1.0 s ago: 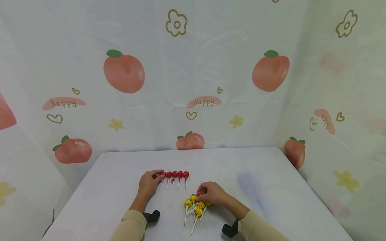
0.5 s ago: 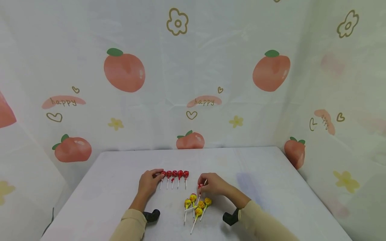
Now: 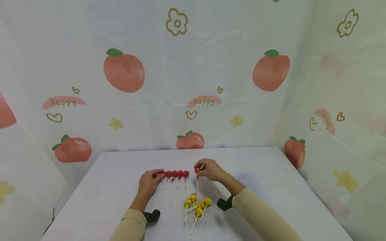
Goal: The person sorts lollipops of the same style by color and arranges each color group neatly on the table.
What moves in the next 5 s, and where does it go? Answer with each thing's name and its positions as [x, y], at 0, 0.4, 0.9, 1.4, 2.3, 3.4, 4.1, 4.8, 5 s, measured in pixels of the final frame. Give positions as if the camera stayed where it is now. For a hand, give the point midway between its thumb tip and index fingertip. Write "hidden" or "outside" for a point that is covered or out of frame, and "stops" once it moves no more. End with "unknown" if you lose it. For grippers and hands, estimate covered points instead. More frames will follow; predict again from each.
right hand: [193, 173] [191, 169] [189, 173] [188, 174] [189, 175] [190, 173] [196, 178] [189, 196] [188, 199]

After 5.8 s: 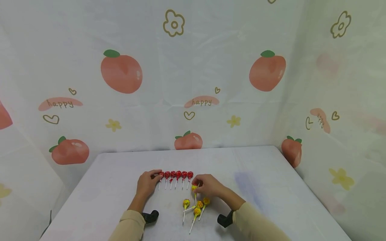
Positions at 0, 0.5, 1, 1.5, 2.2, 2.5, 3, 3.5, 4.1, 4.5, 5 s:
yellow lollipop: [195, 188] [202, 173] [207, 172] stops
yellow lollipop: [206, 201] [206, 201] [206, 201] [206, 201] [206, 201] [206, 201] [206, 201] [206, 201] [212, 189] [214, 178] [216, 170]
right hand: [191, 191] [200, 175] [205, 174] [206, 175] [204, 171] [205, 180] [202, 194] [202, 202] [208, 191] [211, 179] [213, 171]

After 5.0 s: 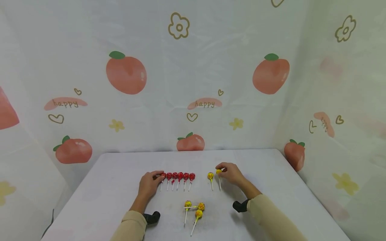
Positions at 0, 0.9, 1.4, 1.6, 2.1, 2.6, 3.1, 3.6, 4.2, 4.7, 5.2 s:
yellow lollipop: [201, 207] [201, 207] [201, 207] [201, 207] [201, 207] [201, 207] [201, 207] [201, 207] [208, 196] [213, 188] [220, 175]
right hand: [216, 173] [213, 176] [214, 173] [216, 169] [209, 173] [200, 188] [198, 202] [199, 205] [206, 195] [210, 189] [216, 176]

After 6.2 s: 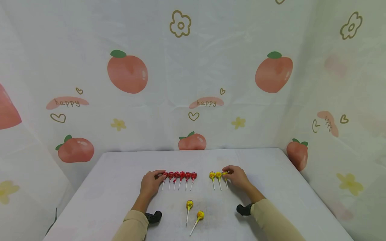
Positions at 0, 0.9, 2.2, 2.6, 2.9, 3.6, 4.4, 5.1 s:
yellow lollipop: [200, 216] [200, 216] [200, 216] [200, 216] [200, 215] [206, 203] [226, 171] [231, 164]
right hand: [222, 175] [222, 175] [197, 197] [196, 211] [197, 215] [203, 203] [221, 172] [228, 165]

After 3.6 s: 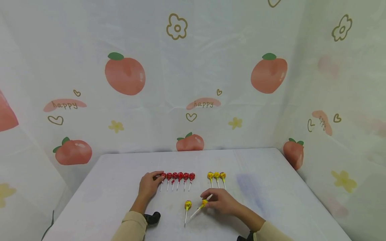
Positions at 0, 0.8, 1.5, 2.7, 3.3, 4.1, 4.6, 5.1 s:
yellow lollipop: [204, 203] [224, 171] [228, 164] [229, 174] stops
right hand: [201, 203] [219, 172] [225, 165] [226, 176] [226, 176] [217, 165] [199, 174] [183, 197]

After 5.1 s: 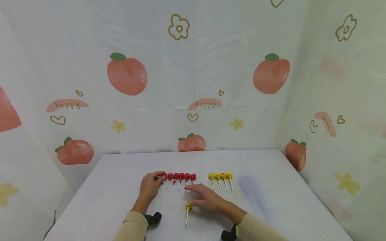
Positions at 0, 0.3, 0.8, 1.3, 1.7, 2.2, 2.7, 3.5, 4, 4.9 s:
yellow lollipop: [189, 206] [189, 207] [196, 205] [205, 192] [213, 178] [224, 169] [233, 170] [234, 175] stops
right hand: [184, 197] [183, 211] [192, 209] [201, 196] [209, 181] [221, 170] [231, 171] [232, 176] [232, 175] [236, 172]

